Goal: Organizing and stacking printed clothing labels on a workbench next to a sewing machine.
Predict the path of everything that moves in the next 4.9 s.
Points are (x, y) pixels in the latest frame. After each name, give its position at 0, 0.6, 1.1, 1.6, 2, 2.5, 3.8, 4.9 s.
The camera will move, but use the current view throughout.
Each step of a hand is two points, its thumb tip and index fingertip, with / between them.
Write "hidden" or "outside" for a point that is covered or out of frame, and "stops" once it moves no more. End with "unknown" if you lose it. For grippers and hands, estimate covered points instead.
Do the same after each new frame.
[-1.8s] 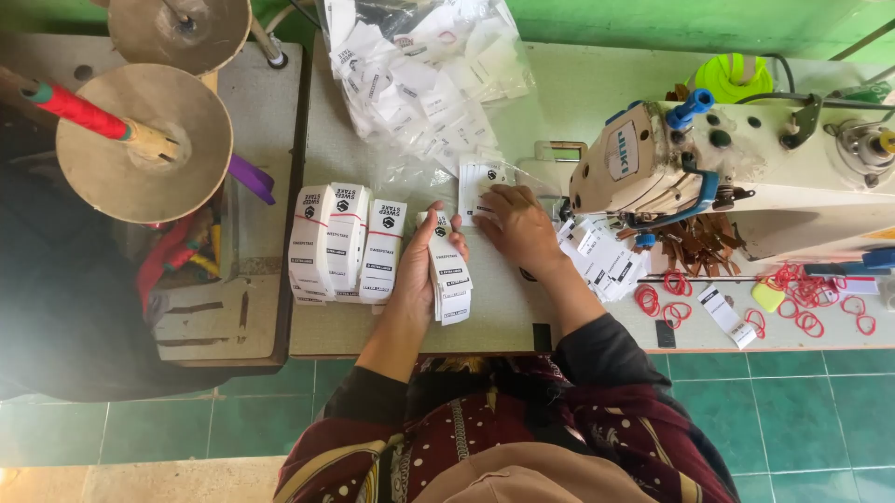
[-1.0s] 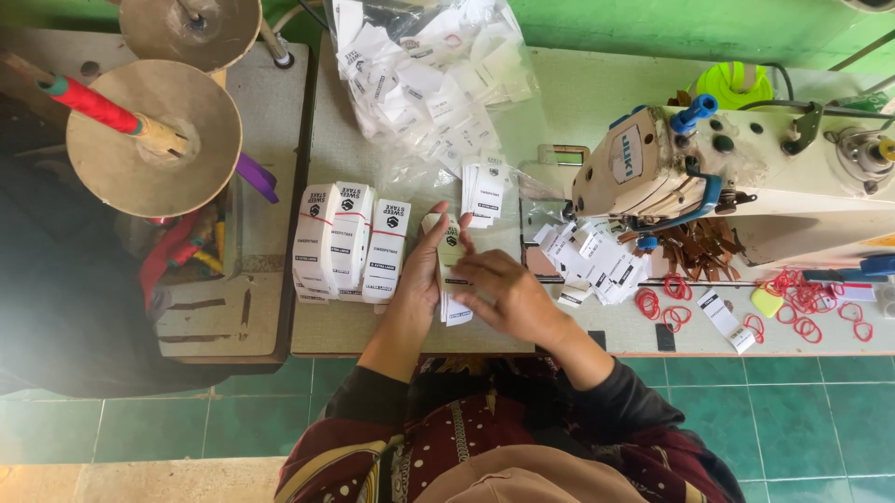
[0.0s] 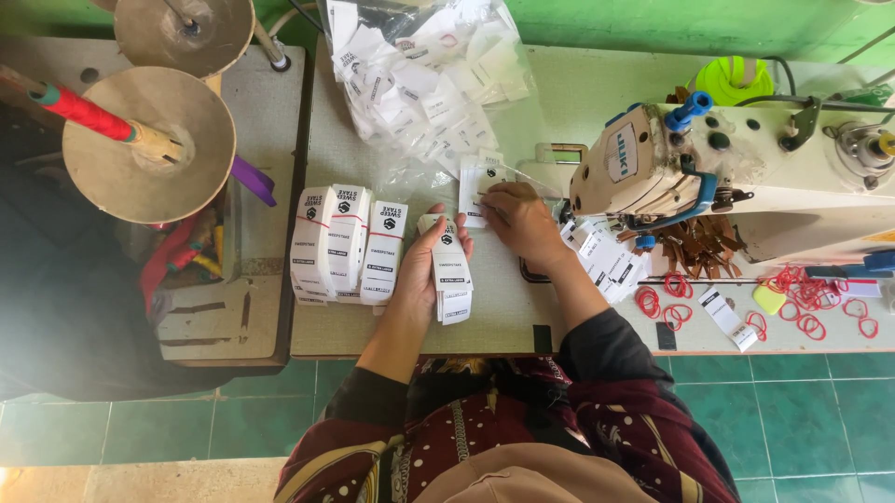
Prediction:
white logo label: hidden hidden (488, 182) (486, 185) (448, 243) (445, 244) hidden hidden
right hand: (486, 209)/(481, 202) (457, 293)/(444, 288) (483, 215)/(482, 194) (487, 203)/(482, 198) (467, 261)/(460, 264) (449, 291)/(449, 270) (487, 211)/(485, 202) (457, 272)/(454, 273)

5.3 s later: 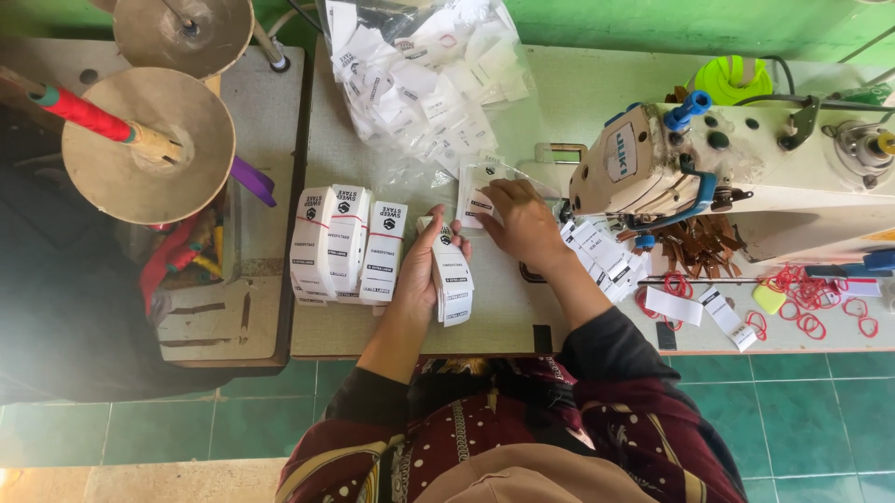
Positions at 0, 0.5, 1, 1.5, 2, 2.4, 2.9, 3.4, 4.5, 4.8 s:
white logo label: hidden hidden hidden (478, 194) (479, 191) (478, 191) (448, 242) (447, 253) hidden hidden
right hand: (484, 215)/(484, 192) (482, 210)/(478, 199) (460, 255)/(454, 257) (490, 217)/(482, 209) (477, 219)/(472, 209) (487, 208)/(481, 203) (459, 270)/(458, 271) (465, 265)/(462, 257) (474, 223)/(474, 205) (463, 207)/(476, 192)

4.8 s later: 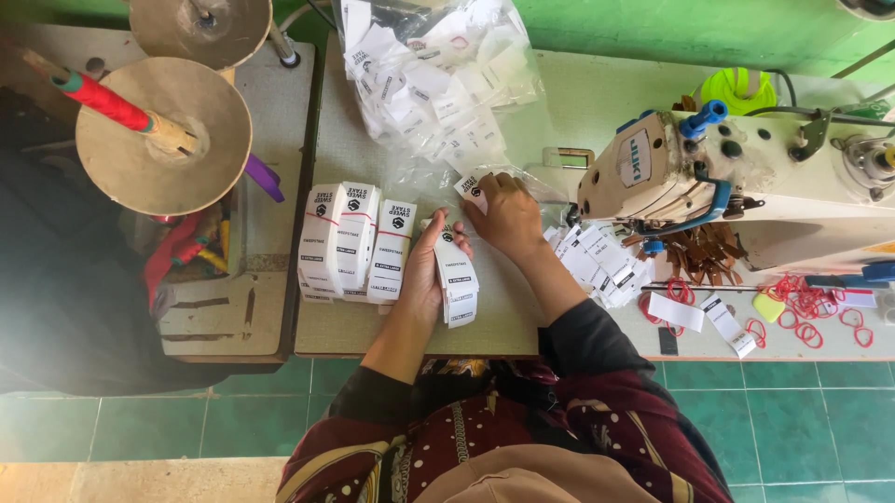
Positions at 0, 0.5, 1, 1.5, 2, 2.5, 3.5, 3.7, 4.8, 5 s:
right hand: (469, 206)/(483, 192) (471, 208)/(482, 196) (469, 206)/(483, 198) (471, 205)/(483, 199) (478, 199)/(484, 195) (482, 196)/(481, 175) (475, 197)/(463, 178) (474, 196)/(460, 179) (474, 196)/(463, 185) (477, 196)/(467, 192)

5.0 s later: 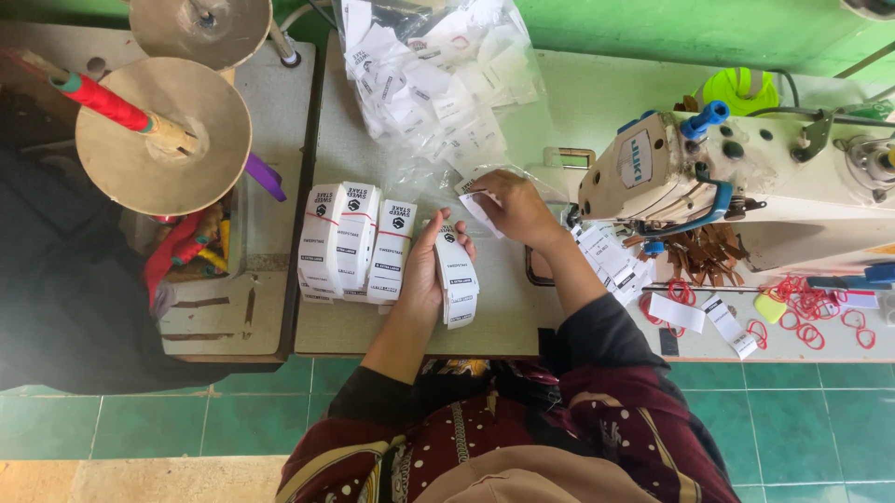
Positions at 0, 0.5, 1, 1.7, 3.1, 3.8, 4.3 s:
white logo label: hidden (481, 188) (475, 195) (480, 201) (480, 228) (478, 229) (452, 235)
left hand: (439, 213)/(449, 213) (445, 215)/(459, 218) (463, 226)/(454, 213) (460, 223)/(455, 214) (470, 229)/(454, 212) (470, 228)/(454, 215) (450, 219)/(440, 202)
right hand: (477, 195)/(468, 192) (462, 235)/(454, 212) (485, 196)/(472, 167) (474, 194)/(464, 188) (476, 226)/(470, 210) (476, 224)/(471, 218) (459, 242)/(460, 234)

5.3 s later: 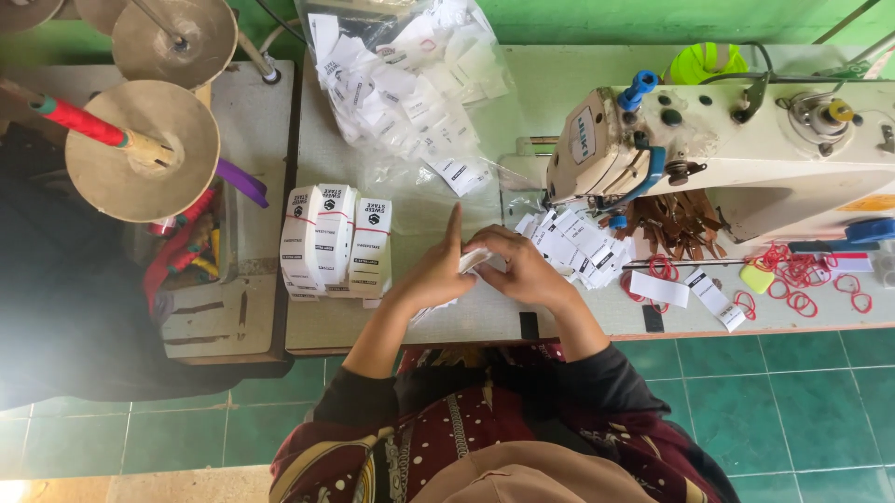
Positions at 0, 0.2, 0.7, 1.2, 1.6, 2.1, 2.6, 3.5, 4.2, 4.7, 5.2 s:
stack of white printed labels: (456, 272) (458, 266) (456, 256) (456, 258) (458, 259) (461, 261) (462, 259) (469, 255) (473, 257) (467, 252) (479, 254)
blank white label: (659, 289) (659, 289) (659, 289) (659, 289) (659, 289) (659, 289) (659, 289) (659, 289) (617, 269) hidden hidden
left hand: (476, 289)/(459, 207) (469, 275)/(470, 240) (446, 268)/(453, 254) (446, 258)/(453, 251) (452, 267)/(459, 262) (450, 272)/(458, 260) (452, 271)/(459, 260) (461, 265)/(457, 258) (466, 270)/(461, 260) (465, 264)/(460, 252) (485, 257)/(475, 249)
right hand: (475, 265)/(462, 249) (479, 262)/(473, 247) (491, 246)/(501, 208) (470, 272)/(458, 243) (477, 263)/(469, 244) (513, 235)/(497, 208) (504, 241)/(481, 214) (603, 267)/(594, 254) (610, 246)/(611, 243) (616, 206)/(614, 204) (626, 203)/(628, 208)

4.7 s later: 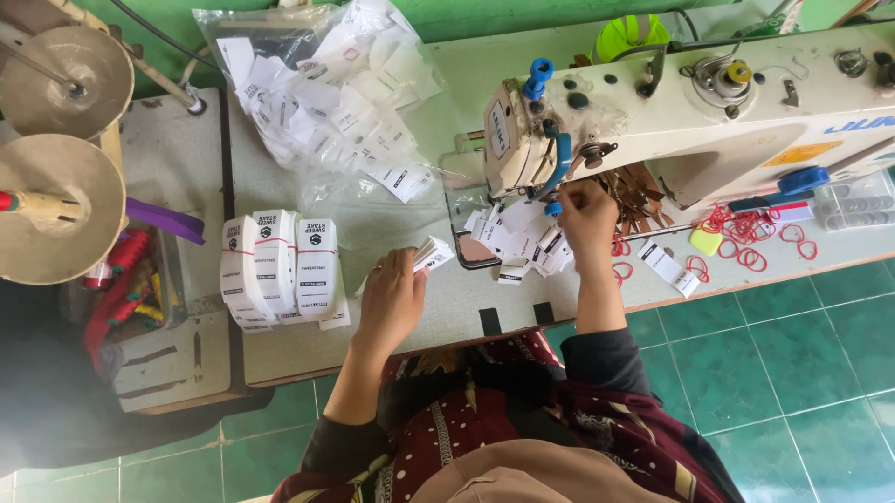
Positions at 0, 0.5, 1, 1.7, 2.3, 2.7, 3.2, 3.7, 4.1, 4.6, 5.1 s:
stack of white printed labels: (421, 260) (430, 262) (434, 278) (438, 290) (429, 283) (434, 286) (394, 264) (323, 251) (321, 267) stops
white label with black bars: (668, 268) (668, 268) (668, 268) (668, 268) (668, 268) (668, 268) (668, 268) (668, 268) (668, 268) (659, 257) (571, 259)
red rubber band: (571, 200) (579, 196) (494, 254) (468, 238) (434, 260) (440, 277) (393, 251) (321, 237) stops
left hand: (420, 273)/(414, 261) (435, 264)/(427, 257) (441, 268)/(444, 261) (431, 275)/(436, 274) (434, 287)/(429, 279) (439, 287)/(431, 280) (394, 256)/(375, 239) (369, 265)/(330, 237) (483, 264)/(480, 240) (558, 259)/(552, 213) (554, 275)/(543, 227)
right hand: (563, 193)/(561, 191) (569, 189)/(573, 194) (490, 251)/(490, 251) (469, 246)/(464, 214) (424, 277)/(416, 247) (442, 241)/(449, 271) (403, 289)/(399, 259) (347, 270)/(350, 244) (531, 269)/(529, 259) (649, 264)/(656, 245) (569, 260)/(561, 254)

